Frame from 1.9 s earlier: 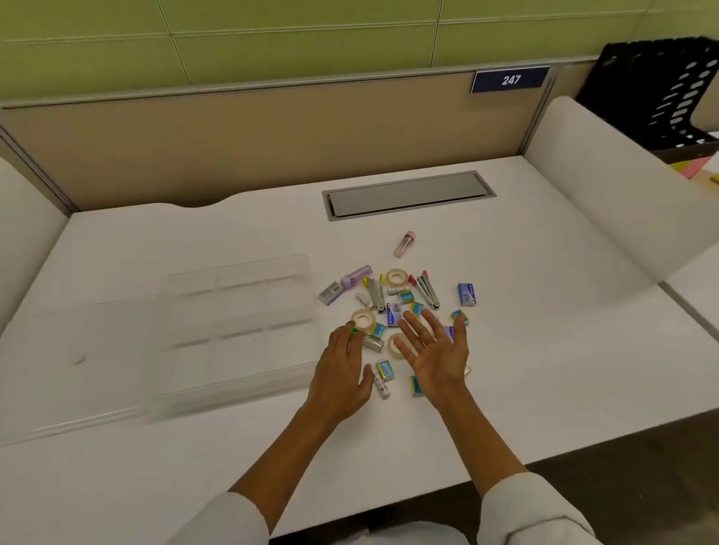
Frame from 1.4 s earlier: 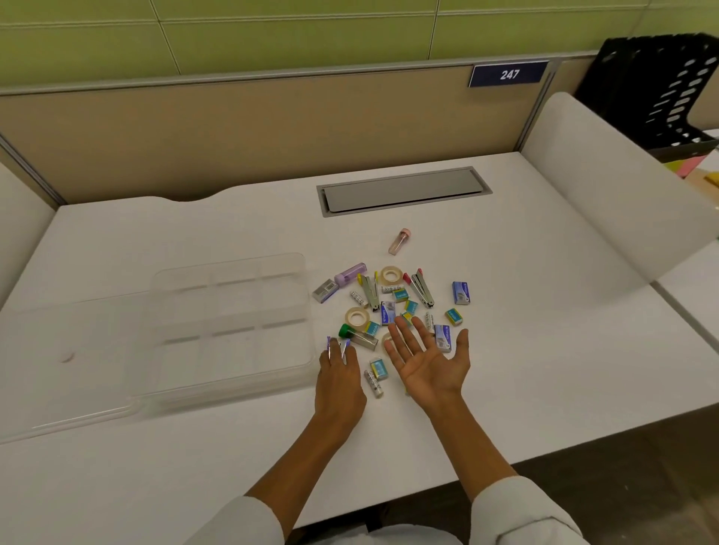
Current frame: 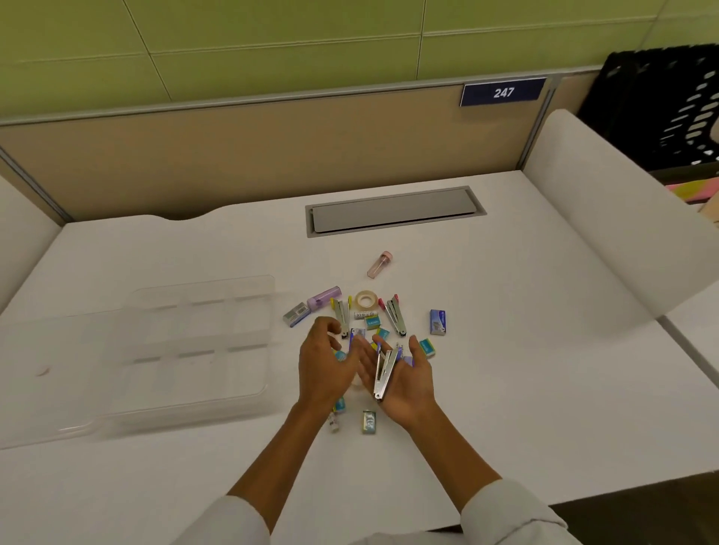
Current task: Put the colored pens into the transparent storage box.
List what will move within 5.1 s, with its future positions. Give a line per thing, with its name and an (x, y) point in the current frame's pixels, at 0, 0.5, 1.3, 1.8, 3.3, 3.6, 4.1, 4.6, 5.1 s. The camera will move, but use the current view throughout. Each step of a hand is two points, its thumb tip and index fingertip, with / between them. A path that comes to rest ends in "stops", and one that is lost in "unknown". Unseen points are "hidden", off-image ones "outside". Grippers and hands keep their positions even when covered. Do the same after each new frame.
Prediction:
blue-tipped mini stapler: (384, 372) (395, 359) (399, 356) (423, 355) (391, 353) (352, 347) (252, 319) (174, 297) (154, 299)
yellow-tipped mini stapler: (343, 315) (357, 323) (387, 340) (411, 345) (373, 347) (337, 344) (235, 319) (157, 305) (143, 308)
red-tipped mini stapler: (393, 315) (393, 315) (393, 315) (393, 315) (382, 352) (349, 347) (255, 319) (179, 303) (156, 308)
left hand: (358, 336)/(341, 326) (354, 340)/(352, 299) (395, 370)/(398, 304) (390, 319)/(383, 290) (390, 374)/(373, 295) (288, 363)/(255, 292) (192, 385)/(160, 330) (190, 379)/(163, 332) (191, 378)/(163, 332)
right hand: (406, 335)/(371, 339) (426, 323)/(380, 328) (429, 316)/(380, 318) (458, 318)/(407, 317) (368, 335)/(365, 323) (323, 331)/(327, 310) (225, 307)/(229, 292) (137, 307)/(148, 288) (131, 318)/(144, 297)

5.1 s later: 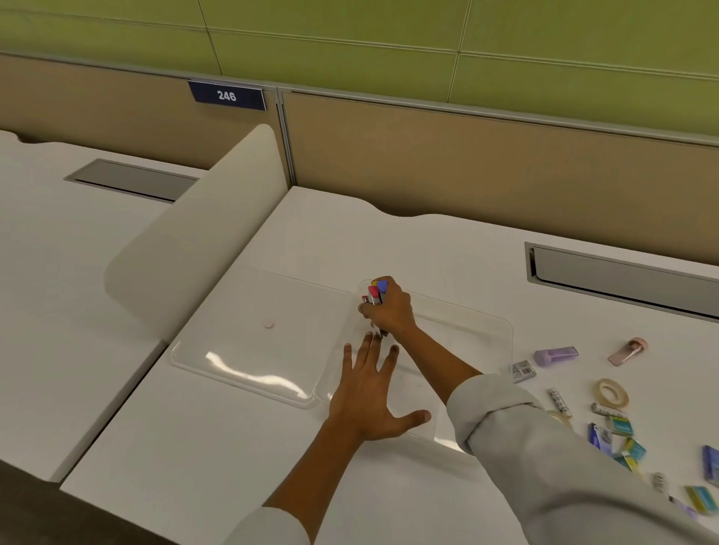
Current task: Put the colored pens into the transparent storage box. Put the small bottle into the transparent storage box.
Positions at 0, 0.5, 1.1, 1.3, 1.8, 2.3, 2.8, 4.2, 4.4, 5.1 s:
blue-tipped mini stapler: (382, 298) (371, 299) (387, 318) stops
yellow-tipped mini stapler: (372, 303) (367, 296) (385, 321) stops
red-tipped mini stapler: (374, 305) (365, 306) (369, 323) stops
small bottle with green cap: (553, 453) (553, 453) (553, 453) (553, 453) (553, 453) (553, 453) hidden outside outside outside
left hand: (428, 410)/(396, 341) (426, 406)/(392, 349) (426, 407)/(393, 337) (426, 406)/(394, 342) (453, 420)/(421, 351) (606, 499)/(577, 432) (589, 483)/(568, 433) (607, 482)/(597, 441) (611, 470)/(607, 437) (633, 431)/(630, 398)
right hand: (359, 310)/(373, 291) (355, 316)/(372, 292) (462, 314)/(471, 310) (501, 335)/(499, 332) (597, 390)/(571, 382) outside/(677, 464) outside/(658, 476) outside outside outside

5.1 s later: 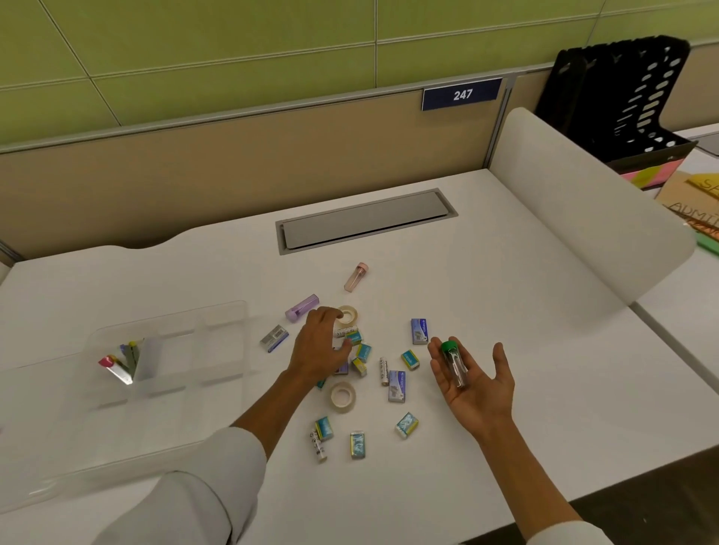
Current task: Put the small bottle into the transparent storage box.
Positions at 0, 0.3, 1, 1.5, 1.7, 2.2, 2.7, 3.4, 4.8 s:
small bottle with green cap: (454, 363) (441, 349) (413, 330) (399, 330) (389, 339) (382, 343) (379, 347) (356, 352) (195, 317)
small pink bottle: (355, 276) (355, 276) (359, 273) (370, 316) (372, 331) (363, 339) (360, 341) (338, 357) hidden
small purple bottle: (302, 307) (302, 307) (302, 307) (302, 307) (302, 307) (309, 303) (313, 293) (332, 355) (172, 332)
left hand: (348, 339)/(340, 315) (349, 308)/(341, 280) (366, 282)/(351, 265) (381, 326)/(368, 331) (368, 329)/(346, 335) (305, 311)/(296, 295) (309, 306)/(305, 288) (313, 349)/(334, 336) (191, 437)/(152, 377)
right hand: (491, 341)/(446, 341) (474, 323)/(432, 325) (438, 296)/(402, 300) (405, 308)/(386, 308) (391, 317)/(372, 319) (382, 322)/(362, 322) (376, 326)/(357, 325) (348, 334)/(328, 336) (148, 334)/(166, 317)

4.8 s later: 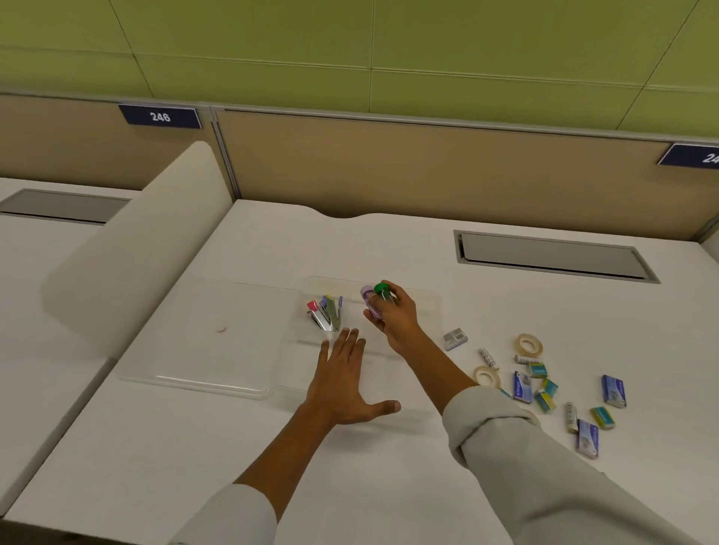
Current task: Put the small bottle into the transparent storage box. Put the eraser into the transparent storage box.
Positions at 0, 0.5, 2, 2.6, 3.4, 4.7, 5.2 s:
small bottle with green cap: (384, 293) (363, 321) stops
small purple bottle: (370, 300) (350, 317) stops
blue eraser with barcode wrapper: (454, 338) (454, 338) hidden hidden (577, 422) (645, 444) (691, 464)
blue wrapped eraser: (522, 387) (522, 387) (522, 387) (522, 387) (524, 386) (642, 427) (687, 445)
left hand: (397, 401)/(362, 333) (397, 401)/(361, 333) (457, 357)/(471, 327) (478, 360)/(480, 339) (522, 396)/(526, 365) (633, 396)/(628, 368) (627, 403)/(629, 380)
right hand: (367, 296)/(378, 286) (366, 297)/(375, 284) (624, 389)/(563, 375) (636, 386)/(573, 372) (642, 407)/(579, 394) (712, 427)/(635, 406) outside/(679, 424)

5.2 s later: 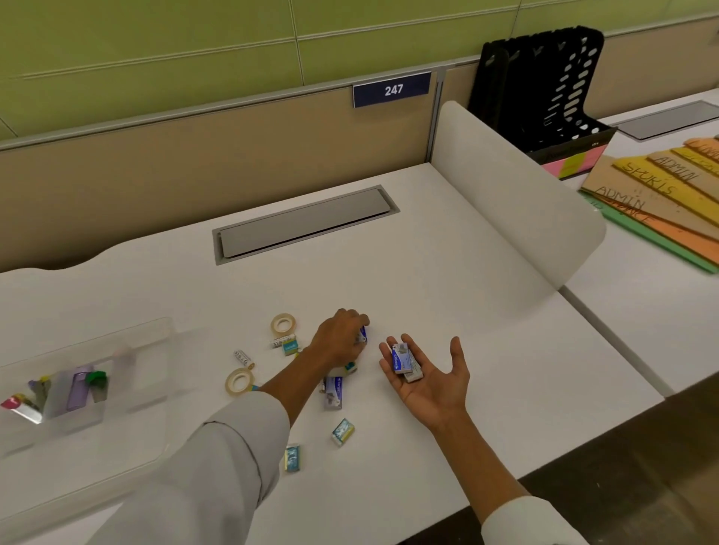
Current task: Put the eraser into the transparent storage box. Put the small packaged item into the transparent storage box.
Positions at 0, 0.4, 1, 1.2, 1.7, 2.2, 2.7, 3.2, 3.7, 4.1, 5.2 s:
blue eraser with barcode wrapper: (412, 370) (389, 364) hidden hidden hidden hidden hidden hidden (151, 370) stops
blue wrapped eraser: (401, 357) (386, 355) (363, 352) (364, 353) (351, 356) (276, 364) (198, 373) (128, 381) stops
blue wrapped eraser: (362, 334) (378, 345) (374, 352) (376, 354) (361, 355) (306, 359) (166, 341) (164, 347) stops
blue wrapped eraser: (334, 391) (334, 391) (334, 391) (334, 394) (328, 351) (294, 353) (155, 351) stops
small teal and yellow packet: (259, 445) (259, 445) (259, 445) (259, 445) (259, 445) (259, 445) (259, 445) (259, 445) (259, 445) (259, 445) (312, 416)
left hand: (365, 341)/(366, 318) (391, 361)/(384, 323) (347, 401)/(337, 343) (340, 418)/(339, 366) (333, 372)/(327, 325) (283, 379)/(258, 332) (128, 463)/(98, 391) (120, 465)/(101, 391) (130, 456)/(102, 380) (238, 438)/(223, 382) (286, 443)/(278, 410)
right hand: (444, 338)/(398, 341) (413, 324)/(371, 333) (370, 333)/(354, 333) (370, 336)/(357, 335) (358, 332)/(343, 336) (287, 342)/(278, 339) (123, 356)/(134, 346) (124, 354)/(131, 331) (197, 326)/(202, 320) (298, 344)/(279, 357) (338, 374)/(295, 390)

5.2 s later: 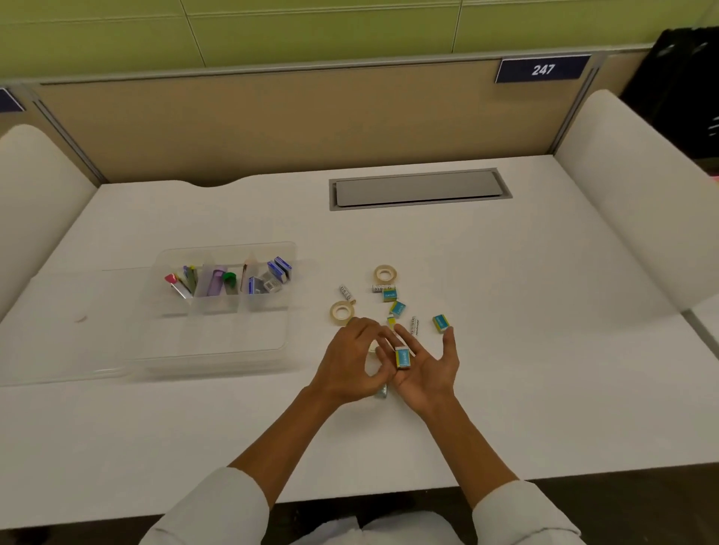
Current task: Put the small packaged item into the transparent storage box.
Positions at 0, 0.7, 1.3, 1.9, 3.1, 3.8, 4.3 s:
small teal and yellow packet: (402, 357) (420, 374) (431, 359) (425, 346) (463, 344) stops
small teal and yellow packet: (382, 392) (396, 354) (420, 344) (413, 329) (457, 327) (443, 323) (447, 323)
small teal and yellow packet: (391, 321) (392, 323) (393, 325) (430, 321) (468, 323) (451, 336) (456, 334)
small teal and yellow packet: (440, 323) (440, 323) (440, 323) (440, 323) (479, 334) (465, 330) (468, 329)
small teal and yellow packet: (389, 296) (389, 296) (389, 296) (389, 296) (389, 296) (408, 297) (425, 298)
left hand: (388, 368)/(386, 339) (400, 369)/(400, 340) (400, 335)/(401, 310) (438, 335)/(435, 297) (471, 335)/(473, 307) (397, 316)/(403, 292) (432, 308)/(435, 277)
right hand: (442, 324)/(394, 330) (453, 342)/(409, 344) (463, 326)/(415, 329) (454, 310)/(416, 309) (489, 318)/(461, 308) (476, 314)/(449, 304) (479, 317)/(452, 306)

